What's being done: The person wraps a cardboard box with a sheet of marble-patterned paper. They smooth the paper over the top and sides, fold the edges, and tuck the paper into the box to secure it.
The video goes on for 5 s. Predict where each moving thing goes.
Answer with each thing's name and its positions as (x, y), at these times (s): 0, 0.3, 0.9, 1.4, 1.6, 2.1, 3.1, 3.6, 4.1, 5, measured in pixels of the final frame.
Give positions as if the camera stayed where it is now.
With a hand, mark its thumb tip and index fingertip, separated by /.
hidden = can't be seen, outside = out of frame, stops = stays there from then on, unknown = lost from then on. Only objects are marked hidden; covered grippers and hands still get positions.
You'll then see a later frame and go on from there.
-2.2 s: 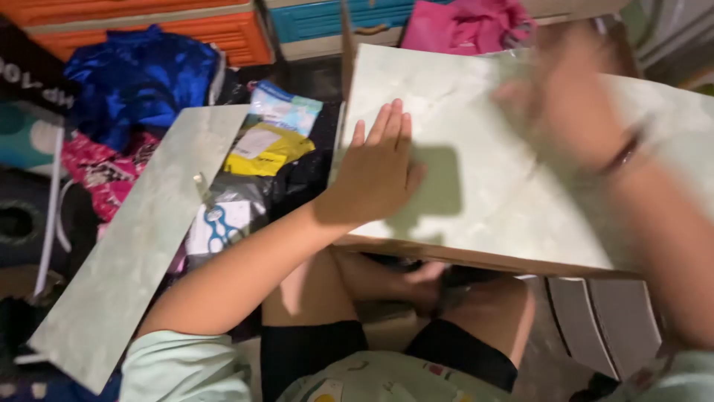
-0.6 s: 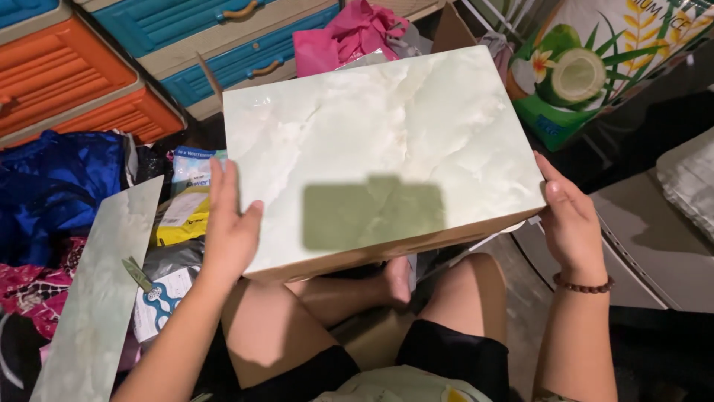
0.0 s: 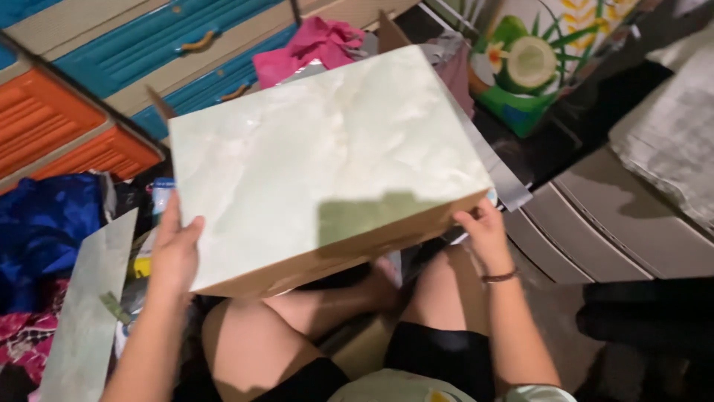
brown cardboard box: (346, 252) (340, 252) (382, 253) (384, 257) (389, 257) (308, 256) (378, 249) (326, 263) stops
large marble-patterned sheet: (357, 162) (353, 157) (368, 143) (361, 154) (364, 154) (360, 156) (356, 140) (349, 160) (363, 145) (334, 149)
left hand: (204, 219)/(184, 186) (195, 214)/(177, 185) (436, 219)/(437, 158) (485, 198)/(499, 177) (489, 196)/(501, 180) (484, 201)/(496, 185) (420, 215)/(416, 166) (263, 244)/(246, 205) (214, 154)/(186, 125) (252, 240)/(227, 199)
right hand: (455, 213)/(457, 197) (451, 210)/(455, 194) (456, 203)/(464, 184) (447, 210)/(463, 187) (448, 209)/(464, 187) (456, 210)/(475, 185) (443, 224)/(455, 205) (427, 209)/(430, 164) (311, 222)/(313, 181) (316, 231)/(315, 186)

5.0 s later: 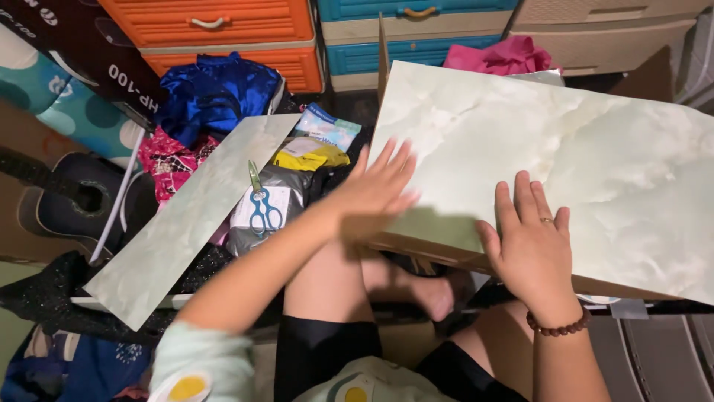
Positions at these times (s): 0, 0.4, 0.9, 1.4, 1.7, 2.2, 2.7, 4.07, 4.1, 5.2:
large marble-patterned sheet: (552, 162) (568, 164) (589, 157) (653, 149) (657, 127) (653, 122) (600, 156) (573, 167) stops
left hand: (413, 200)/(411, 154) (430, 162)/(419, 120) (432, 226)/(439, 175) (625, 247)/(642, 182) (621, 210)/(650, 160) (628, 217)/(664, 161) (457, 170)/(448, 127) (441, 173)/(442, 131) (439, 173)/(443, 131) (440, 172)/(426, 130)
right hand: (481, 225)/(504, 185) (482, 219)/(505, 182) (608, 245)/(625, 230) outside (706, 156)/(684, 136) (661, 144)/(650, 121) (620, 172)/(624, 144) (506, 213)/(519, 176) (456, 195)/(477, 155) (559, 126)/(592, 96)

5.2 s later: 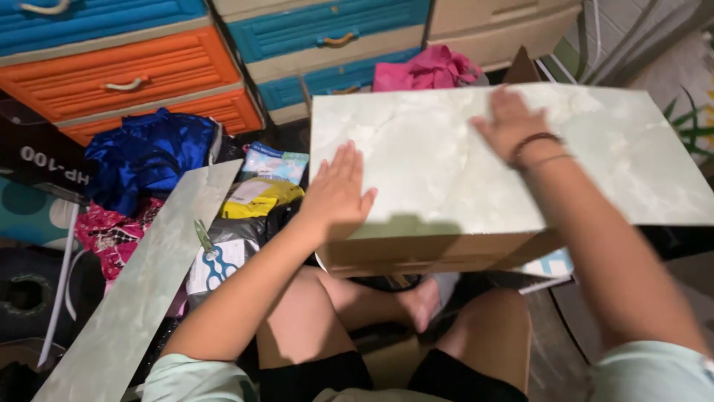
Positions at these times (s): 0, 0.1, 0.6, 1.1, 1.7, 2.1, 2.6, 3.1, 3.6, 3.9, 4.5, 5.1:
large marble-patterned sheet: (491, 159) (497, 154) (500, 158) (507, 155) (506, 159) (510, 156) (520, 154) (507, 156) stops
left hand: (371, 188)/(350, 150) (369, 186)/(341, 148) (429, 197)/(417, 151) (421, 192)/(416, 152) (419, 194)/(415, 153) (419, 195)/(415, 153) (417, 194)/(419, 154) (408, 192)/(413, 153) stops
right hand: (472, 122)/(496, 88) (527, 128)/(557, 99) (619, 226)/(596, 238) (617, 224)/(613, 231) (630, 218)/(607, 217) (646, 202)/(623, 179) (694, 173)/(675, 159) outside outside outside outside outside

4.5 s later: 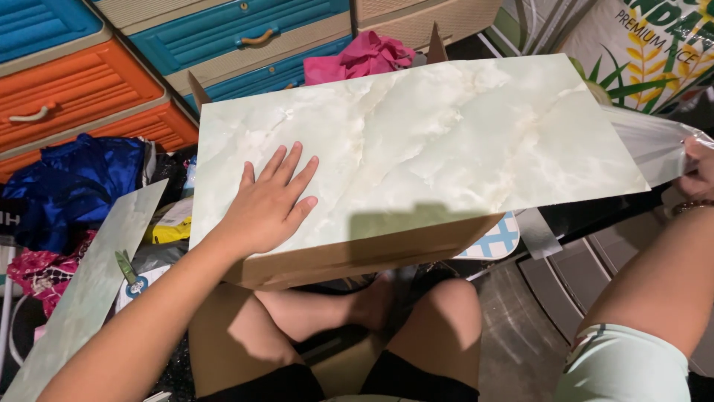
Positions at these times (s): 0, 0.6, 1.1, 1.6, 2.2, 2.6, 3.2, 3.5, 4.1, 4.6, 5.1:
large marble-patterned sheet: (413, 147) (410, 147) (405, 148) (398, 155) (400, 153) (404, 152) (412, 158) (399, 159) (397, 160) (384, 161) (401, 166)
translucent backing film: (653, 143) (644, 140) (630, 138) hidden hidden hidden hidden hidden hidden hidden hidden
left hand: (312, 201)/(314, 161) (314, 200)/(316, 158) (311, 202)/(312, 160) (263, 204)/(250, 163) (280, 230)/(265, 185) (273, 139)/(239, 112) (283, 225)/(257, 172) (273, 168)/(263, 129) (256, 173)/(238, 137) (272, 253)/(255, 208) (190, 224)/(179, 187)
right hand: (686, 136)/(673, 138) (657, 159)/(652, 150) (635, 151)/(651, 143) (448, 195)/(480, 152) (418, 122)/(437, 87) (361, 219)/(355, 170) (464, 115)/(474, 103) (390, 154)/(387, 120) (416, 150)/(424, 113) (391, 195)/(396, 158) (505, 240)/(508, 218)

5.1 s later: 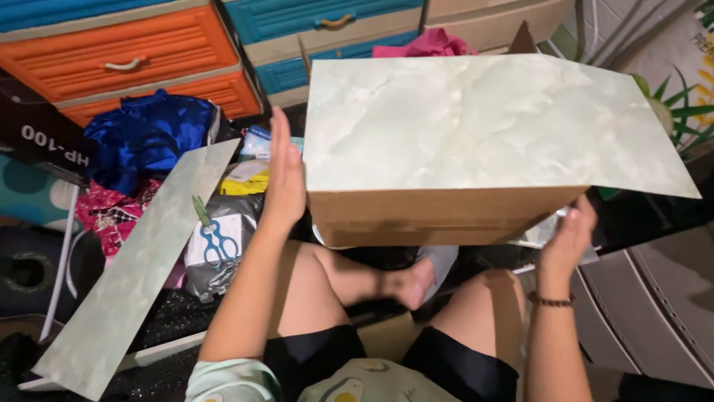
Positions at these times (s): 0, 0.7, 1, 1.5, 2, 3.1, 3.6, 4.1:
brown cardboard box: (441, 217) (440, 220) (436, 219) (422, 214) (493, 32) (538, 41) (373, 223) (359, 243)
large marble-patterned sheet: (491, 123) (474, 127) (470, 126) (474, 122) (474, 144) (485, 142) (465, 168) (418, 176)
left hand: (293, 151)/(280, 119) (299, 196)/(284, 160) (308, 210)/(280, 180) (289, 133)/(317, 136) (258, 150)/(278, 126) (275, 130)/(278, 110) (281, 86)/(288, 95) (409, 135)/(405, 109)
right hand: (574, 211)/(576, 192) (597, 194)/(581, 173) (595, 194)/(576, 172) (565, 169)/(546, 159) (554, 219)/(545, 196) (509, 221)/(508, 204) (461, 273)/(464, 269) (407, 273)/(405, 258)

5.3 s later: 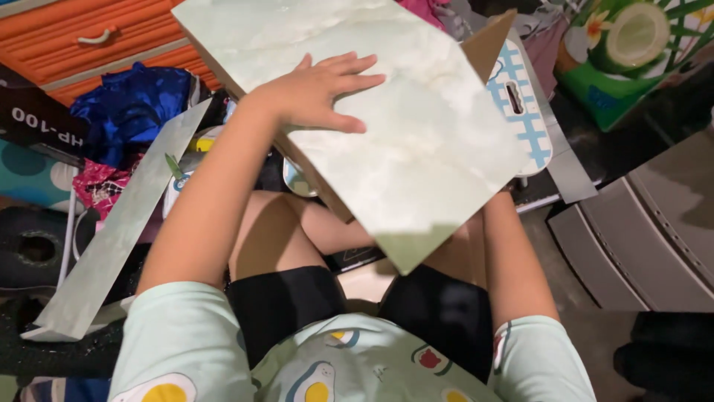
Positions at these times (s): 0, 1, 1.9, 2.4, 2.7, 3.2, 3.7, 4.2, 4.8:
large marble-patterned sheet: (363, 100) (407, 102) (397, 98) (386, 109) (378, 107) (381, 112) (378, 99) stops
left hand: (360, 132)/(381, 76) (420, 77)/(414, 43) (421, 89)/(417, 49) (403, 81)/(398, 58) (407, 92)/(386, 48) (406, 94)/(392, 54) (405, 87)/(408, 60) (402, 90)/(405, 58) (409, 96)/(407, 57)
right hand: (450, 147)/(461, 124) (452, 173)/(453, 150) (467, 168)/(463, 154) (515, 36)/(515, 13) (389, 61)/(385, 35) (473, 124)/(504, 90) (457, 223)/(442, 211) (433, 227)/(420, 227) (408, 213)/(401, 226)

